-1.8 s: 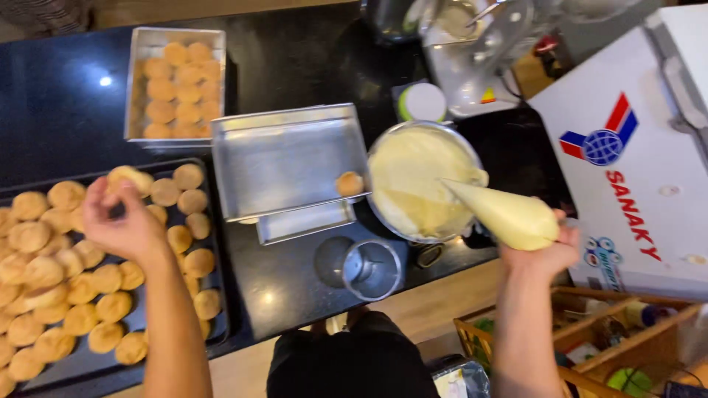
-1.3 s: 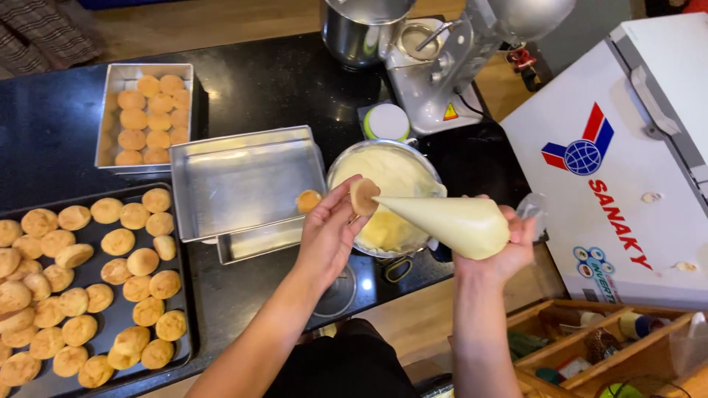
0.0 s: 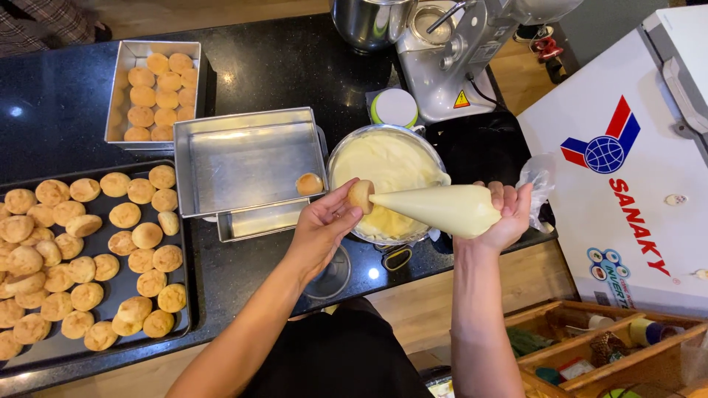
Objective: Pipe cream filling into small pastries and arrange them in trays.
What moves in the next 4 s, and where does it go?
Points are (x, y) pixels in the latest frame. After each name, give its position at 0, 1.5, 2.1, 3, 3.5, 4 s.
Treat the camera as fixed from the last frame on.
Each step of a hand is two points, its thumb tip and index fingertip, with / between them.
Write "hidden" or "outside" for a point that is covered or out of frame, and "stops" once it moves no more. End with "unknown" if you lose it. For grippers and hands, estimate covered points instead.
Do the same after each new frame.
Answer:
cream-filled piping bag: (448, 209) (450, 213) (483, 226) (484, 228) (468, 202) (452, 175)
small round golden pastry: (361, 196) (364, 201) (363, 203) (308, 156) (305, 164) (301, 152)
left hand: (358, 211)/(358, 181) (367, 215)/(366, 185) (369, 218)/(371, 191) (325, 168)/(315, 147) (295, 168)/(283, 155) (190, 232)/(179, 222)
right hand: (533, 186)/(508, 215) (536, 198)/(511, 216) (577, 223)/(546, 241) (579, 226)/(550, 241) unknown

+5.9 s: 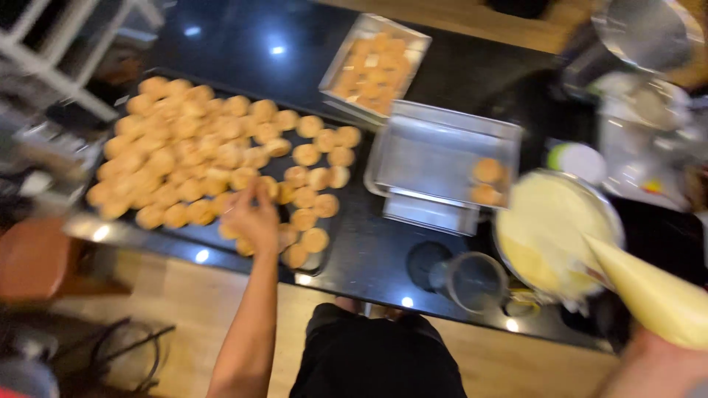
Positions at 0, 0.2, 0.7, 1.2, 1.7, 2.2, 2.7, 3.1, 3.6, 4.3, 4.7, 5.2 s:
cream-filled piping bag: (659, 296) (649, 305) (616, 299) (632, 313) (618, 309) (615, 308) (616, 310) (612, 310) (604, 303) (652, 343) (651, 348) (653, 349)
small round golden pastry: (263, 188) (362, 184) (537, 239) (536, 253) (532, 256) (532, 255) (534, 258) (534, 256) (532, 256) (530, 265) (545, 281) (536, 308)
left hand: (270, 186)/(262, 179) (360, 186)/(352, 171) (525, 240)/(536, 222) (532, 262)/(536, 235) (531, 265)/(536, 239) (535, 267)/(534, 238) (539, 269)/(536, 243) (539, 267)/(535, 242) (541, 271)/(536, 243) (533, 277)/(539, 258) (548, 296)/(558, 269) (532, 320)/(551, 303)
right hand: outside outside outside/(701, 349) outside outside/(704, 352) outside/(700, 350) outside/(694, 352) outside/(690, 349) outside/(677, 340) outside outside outside

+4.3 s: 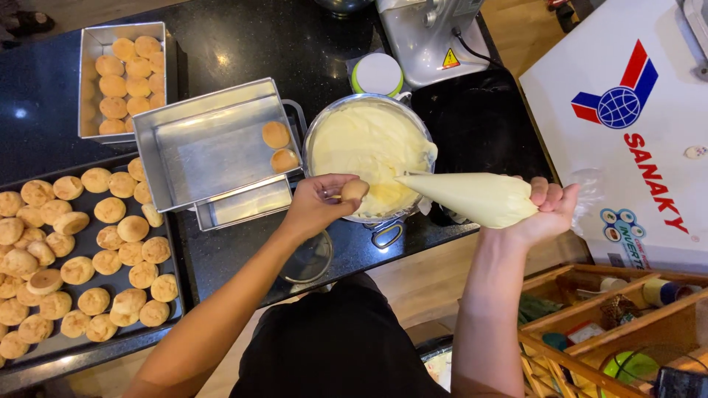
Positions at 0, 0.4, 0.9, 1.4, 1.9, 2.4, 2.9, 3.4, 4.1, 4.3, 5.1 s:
cream-filled piping bag: (480, 197) (481, 201) (483, 202) (478, 194) (482, 193) (460, 183) (370, 150) (406, 139) hidden hidden (465, 150)
small round golden pastry: (354, 191) (368, 199) (376, 227) (261, 131) (240, 110) (261, 105) (258, 114) stops
left hand: (356, 203)/(357, 180) (371, 213)/(371, 183) (371, 242)/(382, 215) (263, 139)/(263, 123) (258, 119)/(231, 101) (269, 106)/(247, 91) (384, 82)/(414, 101) (401, 109)/(427, 116) (229, 211)/(223, 191) (146, 251)/(142, 247) (122, 265)/(115, 269)
right hand: (579, 190)/(550, 209) (580, 196)/(549, 214) (584, 196)/(551, 216) (579, 184)/(548, 205) (583, 185)/(552, 202) (562, 157)/(526, 185) (373, 135)/(353, 116) (411, 144)/(406, 129) unknown

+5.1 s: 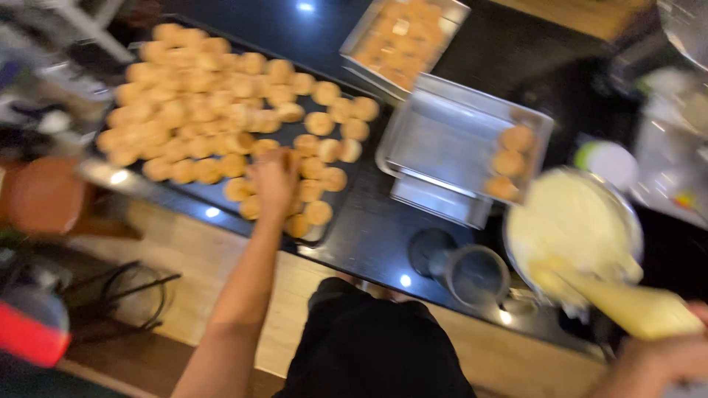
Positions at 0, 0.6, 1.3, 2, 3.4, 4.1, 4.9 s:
cream-filled piping bag: (636, 307) (615, 379) (623, 342) (620, 331) (620, 331) (617, 331) (651, 380)
small round golden pastry: (285, 158) (332, 133) (566, 270) (561, 272) (554, 272) (552, 273) (554, 291)
left hand: (296, 157)/(287, 155) (329, 139)/(320, 127) (549, 263)/(563, 251) (547, 276)/(557, 256) (543, 278)/(551, 259) (549, 281)/(553, 262) (550, 300)/(555, 283)
right hand: outside outside outside outside/(683, 383) outside/(686, 384) outside/(682, 380) outside

